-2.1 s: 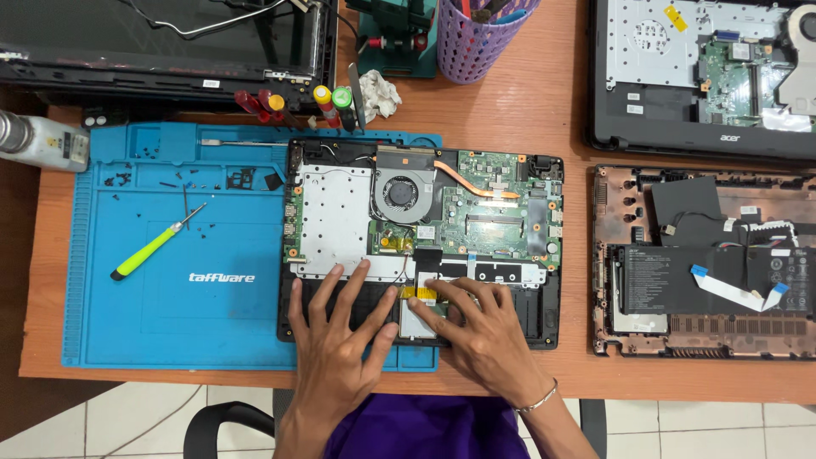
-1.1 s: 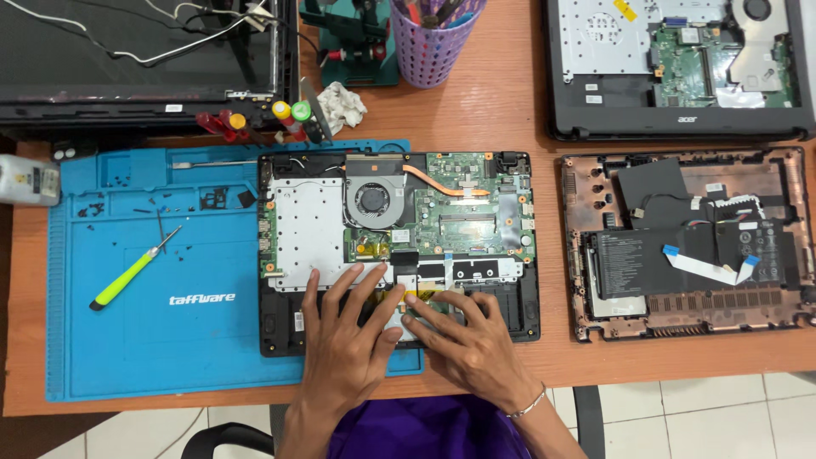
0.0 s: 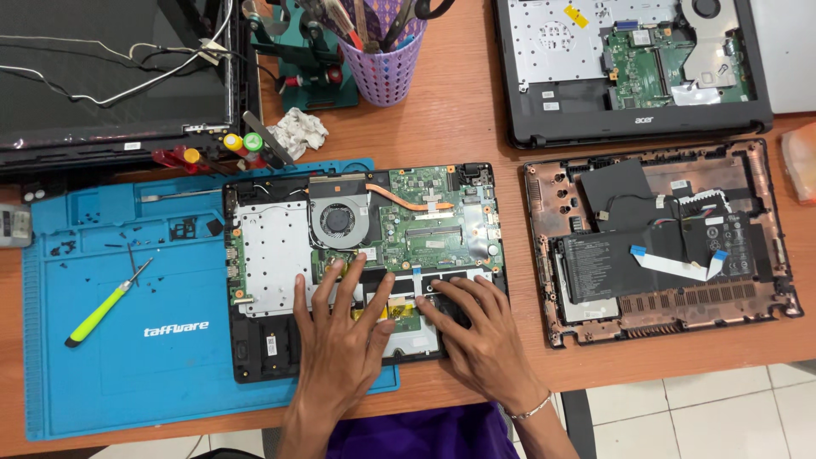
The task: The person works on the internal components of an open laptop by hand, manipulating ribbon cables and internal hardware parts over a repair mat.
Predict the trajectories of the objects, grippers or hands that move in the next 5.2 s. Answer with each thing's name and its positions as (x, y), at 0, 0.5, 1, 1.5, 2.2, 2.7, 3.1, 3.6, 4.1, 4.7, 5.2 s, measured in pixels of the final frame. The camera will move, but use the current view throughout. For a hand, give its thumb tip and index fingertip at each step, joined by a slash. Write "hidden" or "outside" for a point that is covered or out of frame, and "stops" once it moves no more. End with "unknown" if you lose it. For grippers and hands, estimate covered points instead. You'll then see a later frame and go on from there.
white ribbon cable with blue ends: (677, 268) (677, 268) (677, 268) (677, 268) (675, 279) (662, 280) (658, 280) (538, 292) (440, 282) (426, 293) (403, 295)
left hand: (394, 319)/(393, 280) (396, 310)/(393, 276) (450, 294)/(442, 297) (569, 287)/(572, 269) (651, 281)/(651, 261) (644, 285)/(650, 272) (635, 284)/(639, 269) (511, 310)/(507, 296) (418, 309)/(412, 299) (397, 329)/(393, 315) (368, 318)/(361, 301)
right hand: (448, 334)/(418, 297) (457, 317)/(444, 292) (522, 298)/(518, 296) (686, 287)/(701, 280) (720, 278)/(740, 266) (707, 276)/(725, 269) (696, 282)/(707, 276) (579, 274)/(585, 257) (488, 259)/(483, 251) (452, 261)/(452, 249) (445, 280)/(446, 269)

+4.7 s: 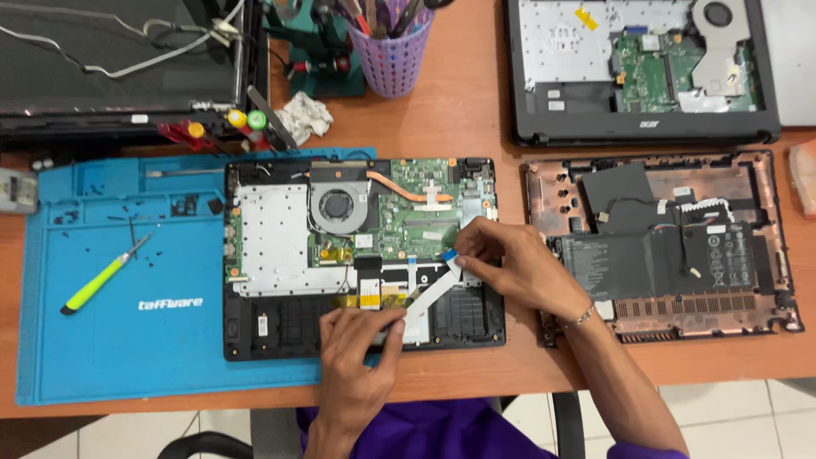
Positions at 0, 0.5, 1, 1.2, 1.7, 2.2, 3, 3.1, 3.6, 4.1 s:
white ribbon cable with blue ends: (432, 293) (409, 294) (406, 287) (413, 290) (415, 302) (429, 303) (413, 305) (403, 299) (398, 290) (425, 295)
left hand: (402, 327)/(398, 313) (373, 314)/(367, 296) (375, 329)/(371, 317) (370, 328)/(368, 313) (372, 322)/(366, 311) (404, 349)/(395, 344) (374, 284)/(381, 272) (361, 282)/(367, 271) (354, 289)/(361, 279) (371, 324)/(383, 318)
right hand: (460, 263)/(461, 250) (452, 282)/(454, 271) (457, 292)/(453, 275) (461, 279)/(452, 268) (457, 275)/(451, 261) (453, 277)/(445, 246) (438, 305)/(420, 279) (436, 318)/(417, 291) (435, 313)/(421, 300) (461, 266)/(448, 257)

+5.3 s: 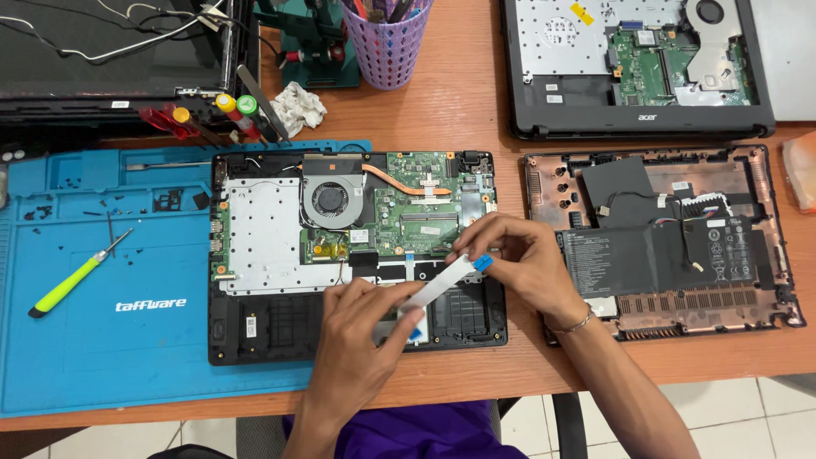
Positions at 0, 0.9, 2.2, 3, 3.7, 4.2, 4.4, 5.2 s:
white ribbon cable with blue ends: (439, 284) (409, 264) (404, 265) (416, 260) stops
left hand: (420, 316)/(419, 289) (382, 263)/(380, 259) (383, 265)/(388, 258) (393, 272)/(394, 259) (391, 267)/(395, 255) (391, 269)/(389, 262) (391, 270)/(390, 263) (389, 264)/(390, 252)
right hand: (468, 258)/(473, 259) (462, 264)/(454, 246) (449, 271)/(446, 254) (459, 271)/(460, 256) (458, 263)/(454, 239) (463, 261)/(453, 245) (469, 257)/(455, 242) (460, 259)/(449, 241)

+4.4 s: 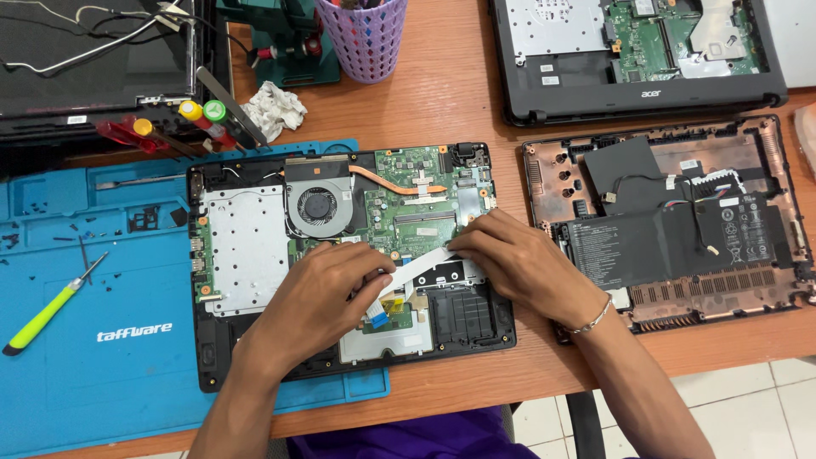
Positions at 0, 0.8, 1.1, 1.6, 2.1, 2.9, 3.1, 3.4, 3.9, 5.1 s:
white ribbon cable with blue ends: (414, 268) (414, 263) (411, 264) (415, 266) (406, 269) (445, 257) (438, 247) (427, 240) (426, 259) (401, 283)
left hand: (390, 280)/(389, 272) (387, 275)/(387, 261) (382, 268)/(385, 256) (387, 282)/(392, 269) (391, 257)/(386, 236) (405, 288)/(405, 276) (384, 279)/(394, 262) (401, 292)/(398, 276) (391, 277)/(386, 270) (347, 300)/(341, 281)
right hand: (471, 260)/(456, 245) (462, 263)/(450, 245) (455, 268)/(450, 256) (456, 274)/(456, 263) (440, 306)/(437, 295) (464, 258)/(461, 253) (481, 244)/(466, 215) (480, 236)/(466, 227) (465, 264)/(461, 240) (451, 286)/(445, 242)

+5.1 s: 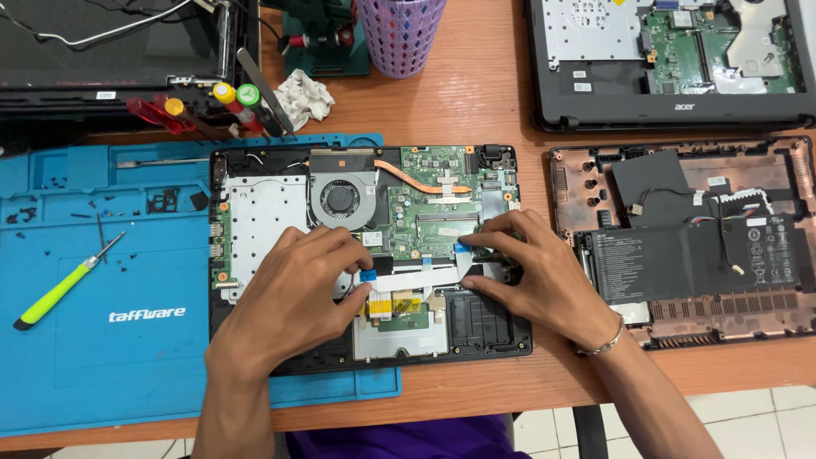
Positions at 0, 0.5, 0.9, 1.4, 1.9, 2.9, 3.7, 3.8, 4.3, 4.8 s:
white ribbon cable with blue ends: (418, 279) (421, 287) (420, 291) (422, 272) (424, 261) (429, 292) (427, 291) (432, 289) (450, 293) (453, 354)
left hand: (363, 293)/(359, 273) (377, 310)/(379, 282) (380, 313)/(379, 292) (378, 283)/(378, 274) (376, 273)/(379, 262) (388, 329)/(382, 314) (388, 317)/(395, 300) (387, 316)/(391, 299) (400, 328)/(399, 317) (438, 308)/(443, 259)
right hand: (468, 285)/(465, 240) (466, 295)/(467, 249) (465, 299)/(466, 252) (472, 281)/(463, 254) (478, 257)/(477, 243) (481, 277)/(467, 261) (475, 273)/(477, 264) (482, 271)/(484, 260) (485, 257)/(489, 235) (463, 293)/(460, 251)

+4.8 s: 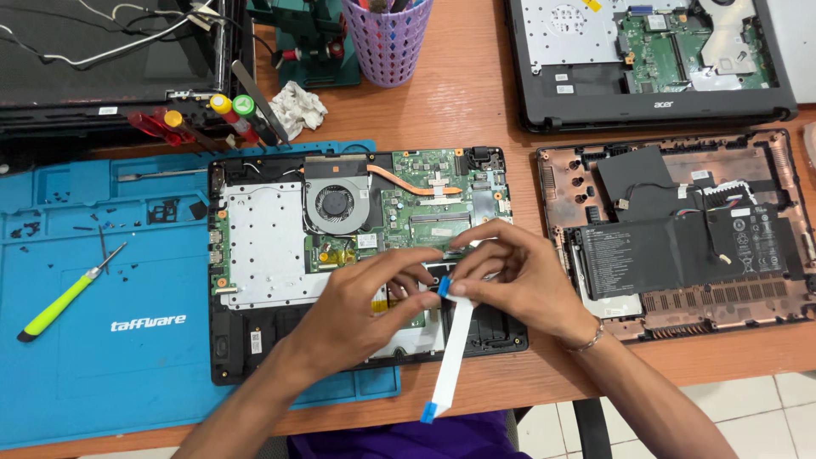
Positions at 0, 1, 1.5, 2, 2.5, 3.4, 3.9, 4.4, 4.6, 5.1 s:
white ribbon cable with blue ends: (453, 351) (427, 294) (417, 278) (437, 275) (448, 256) (463, 319) (470, 296) (470, 297) (470, 296) (471, 275)
left hand: (435, 304)/(439, 256) (412, 271)/(401, 270) (383, 255)/(393, 244) (393, 273)/(393, 266) (390, 326)/(389, 286) (378, 329)/(374, 304) (301, 229)/(302, 223) (335, 240)/(333, 234) (318, 224)/(321, 217) (307, 213)/(309, 204)
right hand: (460, 290)/(456, 249) (435, 320)/(434, 317) (457, 278)/(444, 270) (471, 259)/(465, 245) (488, 244)/(483, 228) (485, 302)/(479, 285) (499, 273)/(492, 261) (499, 274)/(492, 262) (499, 273)/(493, 261) (509, 251)/(504, 237)

